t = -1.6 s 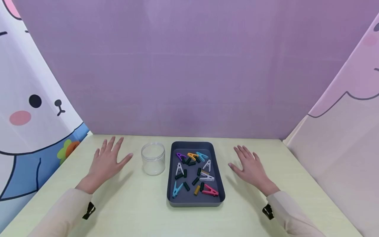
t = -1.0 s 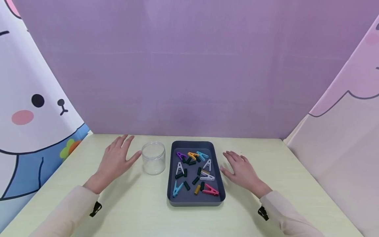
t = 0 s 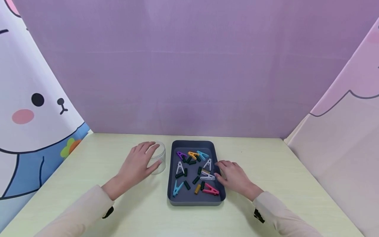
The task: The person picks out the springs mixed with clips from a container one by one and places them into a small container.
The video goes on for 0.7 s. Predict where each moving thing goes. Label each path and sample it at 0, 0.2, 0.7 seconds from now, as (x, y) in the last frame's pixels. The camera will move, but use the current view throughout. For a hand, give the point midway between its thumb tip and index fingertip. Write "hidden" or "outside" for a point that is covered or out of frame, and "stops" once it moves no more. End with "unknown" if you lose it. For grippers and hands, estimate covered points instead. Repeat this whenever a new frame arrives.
left hand: (158, 153) (163, 156) (174, 163)

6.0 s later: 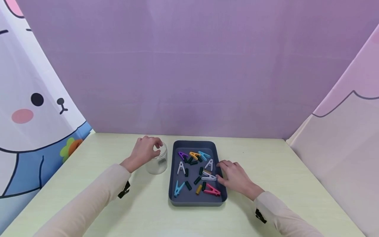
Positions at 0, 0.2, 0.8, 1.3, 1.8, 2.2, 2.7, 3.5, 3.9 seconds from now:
dark green spring: (162, 161) (156, 172) (156, 172) (156, 172) (156, 172) (156, 172) (156, 172) (156, 172) hidden
dark green spring: (188, 186) (188, 186) (188, 186) (188, 186) (188, 186) (188, 186) (188, 186) (190, 183) (187, 173)
left hand: (160, 149) (160, 149) (164, 147) (177, 156) (185, 174) (188, 183) (188, 188) (189, 186) (187, 175)

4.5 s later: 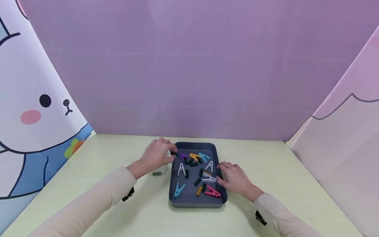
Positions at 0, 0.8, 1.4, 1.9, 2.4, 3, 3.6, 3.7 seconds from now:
dark green spring: (175, 154) (160, 149) (162, 155) (165, 160) stops
left hand: (174, 156) (159, 150) (159, 151) (160, 150) (167, 148) (180, 161) (186, 171) unknown

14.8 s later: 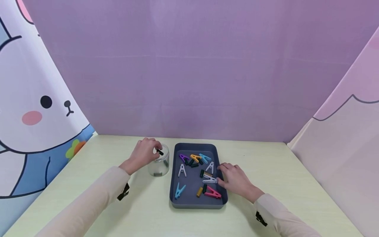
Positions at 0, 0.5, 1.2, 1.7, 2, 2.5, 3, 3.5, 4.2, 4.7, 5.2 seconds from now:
dark green spring: (160, 152) (158, 160) (154, 172) stops
left hand: (158, 152) (159, 153) (160, 151) (167, 150) (175, 156) (186, 170) (195, 183) (201, 191) (200, 193) (199, 191) (196, 188)

